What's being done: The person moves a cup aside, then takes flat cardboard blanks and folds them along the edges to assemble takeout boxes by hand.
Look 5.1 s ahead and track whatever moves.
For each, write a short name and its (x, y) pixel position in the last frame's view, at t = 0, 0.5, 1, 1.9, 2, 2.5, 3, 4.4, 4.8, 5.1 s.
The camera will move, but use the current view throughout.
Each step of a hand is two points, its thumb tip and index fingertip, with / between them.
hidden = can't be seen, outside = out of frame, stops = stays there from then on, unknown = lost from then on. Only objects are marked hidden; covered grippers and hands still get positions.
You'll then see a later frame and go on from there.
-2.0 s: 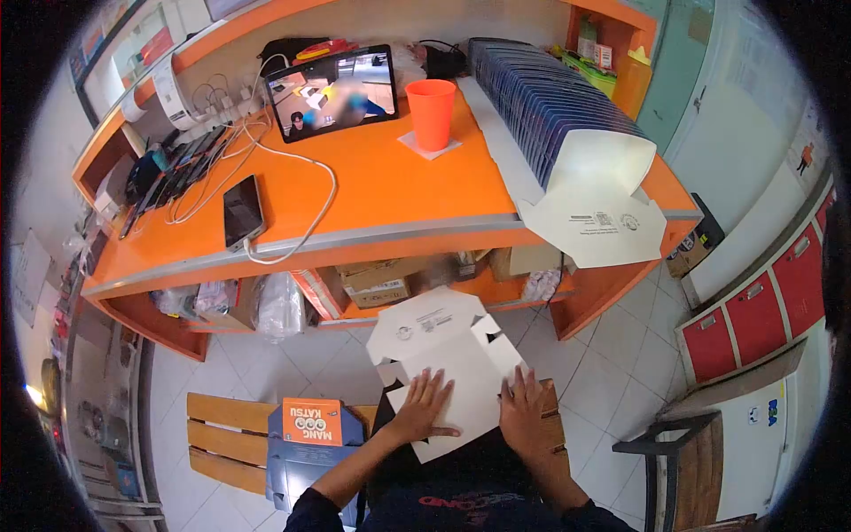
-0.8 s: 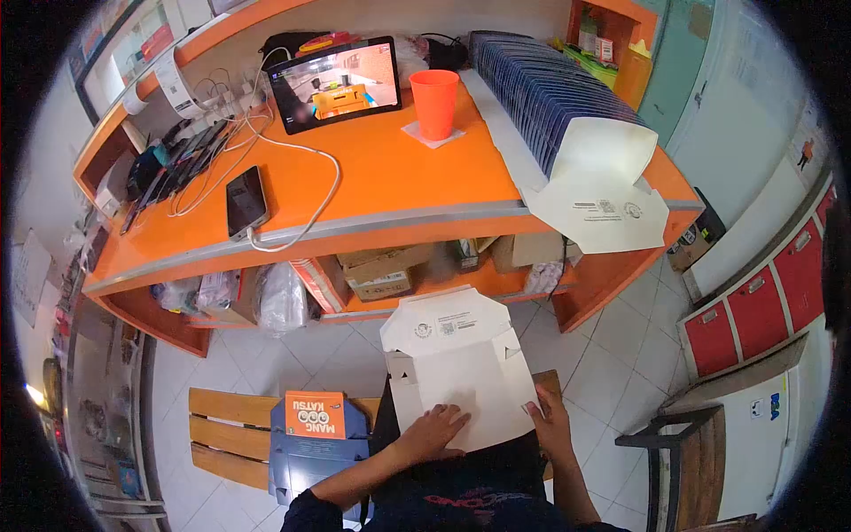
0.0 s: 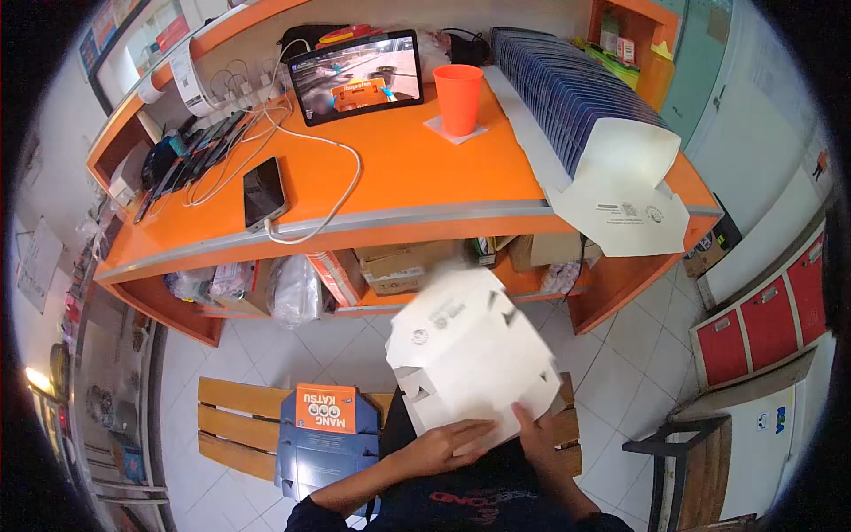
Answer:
blue and white cardboard takeout box: (472, 356) (423, 367) (430, 366) (458, 394) (458, 394) (503, 374) (449, 356) (449, 352) (419, 353) (433, 346)
left hand: (481, 453)/(492, 420) (431, 393)/(442, 383) (460, 418)/(466, 403) (463, 435)/(472, 433) (465, 436)/(474, 433) (460, 436)/(441, 376) (443, 429)/(457, 412) (436, 372)/(444, 364) (413, 372)/(427, 363) (442, 362)/(458, 372)
right hand: (515, 406)/(523, 390) (456, 436)/(447, 395) (460, 415)/(463, 373) (473, 402)/(474, 391) (475, 420)/(477, 407) (550, 372)/(540, 364) (548, 334)/(544, 319) (447, 427)/(443, 410) (459, 427)/(457, 401) (475, 410)/(478, 391)

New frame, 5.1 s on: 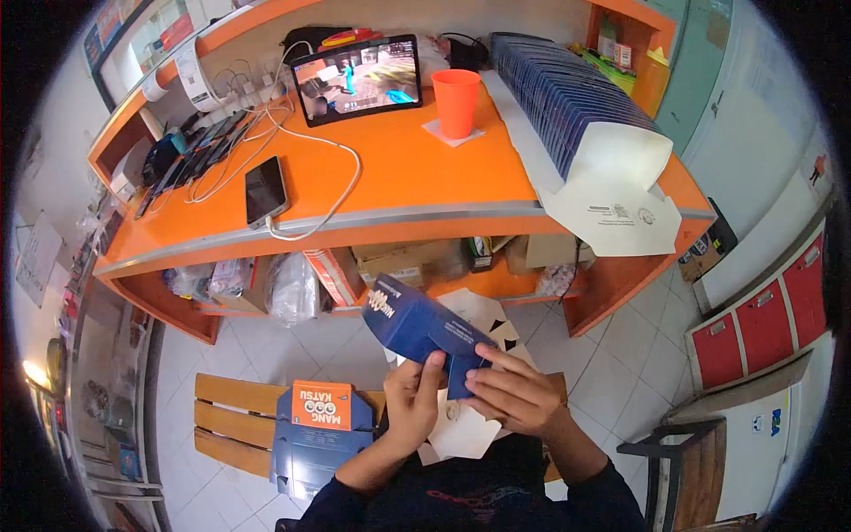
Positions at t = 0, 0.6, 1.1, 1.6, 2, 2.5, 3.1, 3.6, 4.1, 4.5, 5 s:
blue and white cardboard takeout box: (428, 339) (491, 293) (646, 226) (635, 214) (624, 199) (623, 199) (620, 200) (618, 200) (612, 197) stops
left hand: (436, 354)/(452, 365) (585, 372)/(587, 339) (606, 223)/(579, 193) (575, 195)/(564, 186) (584, 178)/(578, 117) (588, 182)/(591, 115) (582, 197)/(555, 109) (578, 207)/(568, 117) (570, 193)/(551, 118) (590, 164)/(589, 103) (590, 135)/(587, 113)
right hand: (468, 403)/(471, 383) (574, 328)/(615, 259) (680, 232)/(704, 198) (692, 194)/(692, 166) (674, 184)/(674, 153) (672, 169)/(664, 163) (661, 179)/(659, 177) (651, 210)/(650, 192) (644, 196)/(651, 174) (671, 156)/(664, 132) (670, 143)/(658, 132)

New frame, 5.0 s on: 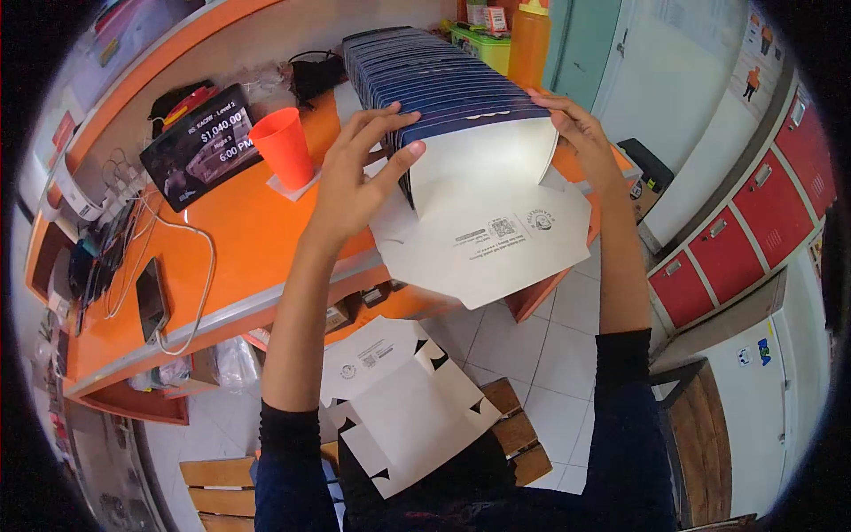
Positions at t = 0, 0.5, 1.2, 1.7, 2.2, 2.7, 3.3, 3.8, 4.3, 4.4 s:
blue and white cardboard takeout box: (406, 404) (406, 404) (406, 404) (406, 404) (406, 404) (406, 404) (391, 395) (394, 416) (381, 425) (381, 417)
left hand: (419, 149)/(414, 117) (428, 228)/(375, 160) (425, 161)/(388, 103) (410, 145)/(405, 112) (412, 151)/(403, 111) (422, 215)/(375, 152) (424, 479)/(408, 427) (400, 482)/(402, 468) (394, 490)/(393, 472) (413, 488)/(409, 468)
right hand: (551, 111)/(534, 101) (541, 176)/(545, 140) (566, 111)/(552, 88) (556, 104)/(531, 96) (553, 101)/(532, 97) (529, 181)/(528, 155) (466, 401)/(480, 377) (475, 440)/(489, 419) (487, 436)/(488, 421) (491, 436)/(486, 420)

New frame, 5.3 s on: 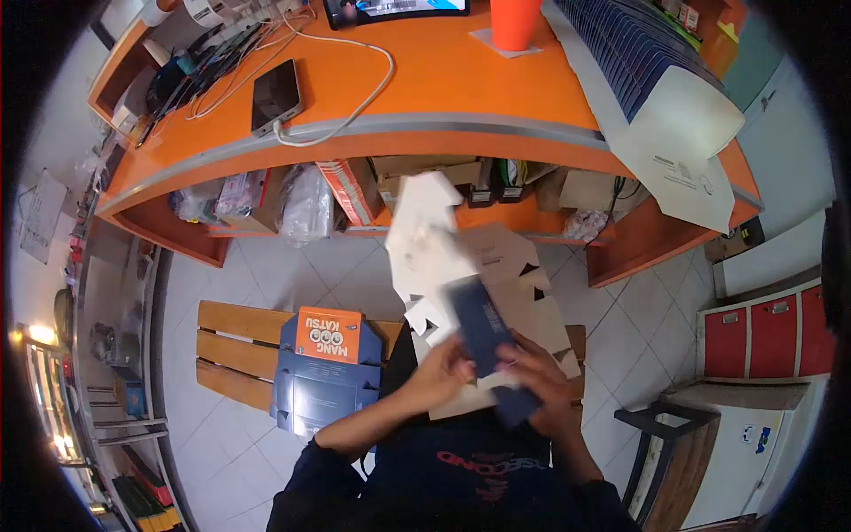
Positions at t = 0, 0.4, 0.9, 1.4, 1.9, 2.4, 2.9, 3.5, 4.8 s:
blue and white cardboard takeout box: (459, 299) (473, 283) (510, 297) (507, 330) (566, 299) (474, 290) (484, 304) (414, 298) (415, 271)
left hand: (476, 361)/(492, 337) (487, 333)/(499, 316) (507, 359)/(515, 357) (509, 359)/(511, 328) (473, 392)/(439, 279) (473, 351)/(486, 335) (489, 325)/(491, 326) (412, 281)/(429, 261) (469, 304)/(478, 343)
right hand: (509, 384)/(508, 357) (487, 378)/(502, 317) (562, 321)/(557, 283) (523, 329)/(519, 325) (643, 298)/(626, 303) (521, 335)/(516, 314) (534, 292)/(545, 283) (448, 336)/(441, 304) (484, 332)/(497, 310)

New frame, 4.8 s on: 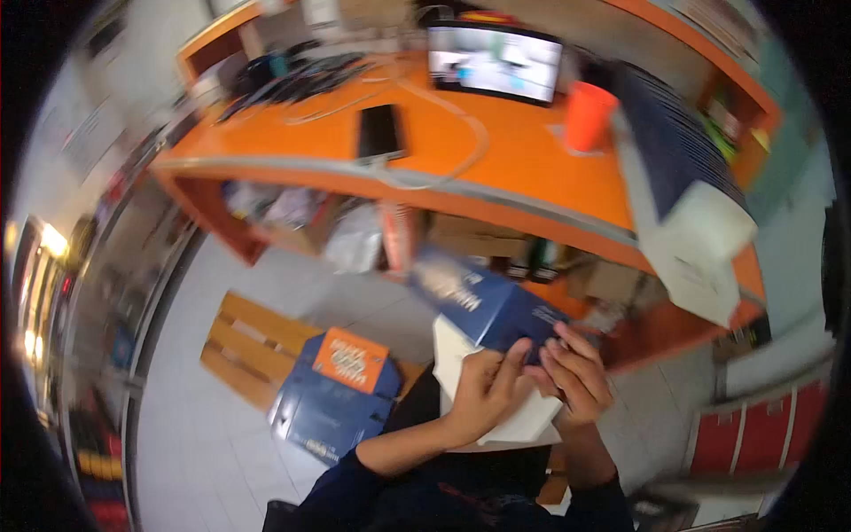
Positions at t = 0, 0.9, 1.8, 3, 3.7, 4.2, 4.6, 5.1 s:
blue and white cardboard takeout box: (485, 313) (716, 287) (704, 269) (693, 267) (698, 264) (697, 269) (687, 265) (686, 259)
left hand: (521, 345)/(517, 379) (679, 280)/(671, 253) (671, 236)/(668, 196) unknown
right hand: (525, 371)/(541, 353) (752, 278)/(767, 249) (752, 257)/(759, 236) (746, 275)/(756, 239) (750, 247)/(742, 239) (752, 245)/(741, 250) (724, 277)/(725, 265) (717, 270)/(727, 256)

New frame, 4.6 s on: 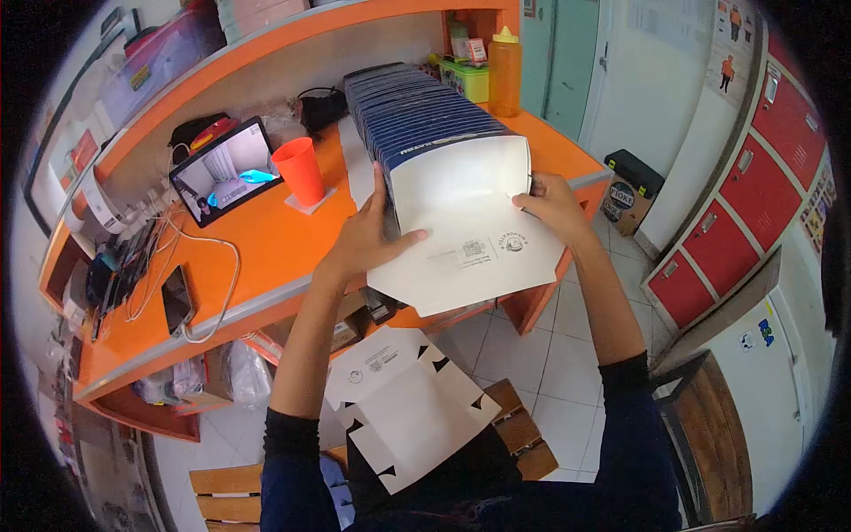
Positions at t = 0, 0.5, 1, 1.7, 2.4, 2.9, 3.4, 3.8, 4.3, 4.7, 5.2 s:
blue and white cardboard takeout box: (410, 408) (410, 408) (410, 408) (410, 408) (410, 408) (395, 400) (388, 397) (376, 400) (347, 396) (354, 386) (411, 404)
left hand: (426, 235)/(373, 164) (413, 231)/(368, 168) (411, 202)/(382, 134) (396, 167)/(390, 147) (407, 227)/(369, 182) (442, 479)/(438, 434) (400, 437)/(402, 434) (428, 480)/(424, 445) (369, 418)/(377, 413) (392, 430)/(395, 410) (415, 432)/(427, 423)
right hand: (513, 200)/(511, 187) (503, 199)/(512, 176) (515, 155)/(509, 117) (507, 135)/(497, 128) (506, 188)/(511, 159) (463, 402)/(477, 384) (456, 434)/(466, 413) (427, 425)/(433, 394) (392, 447)/(374, 411) (389, 430)/(390, 394) (422, 401)/(422, 399)

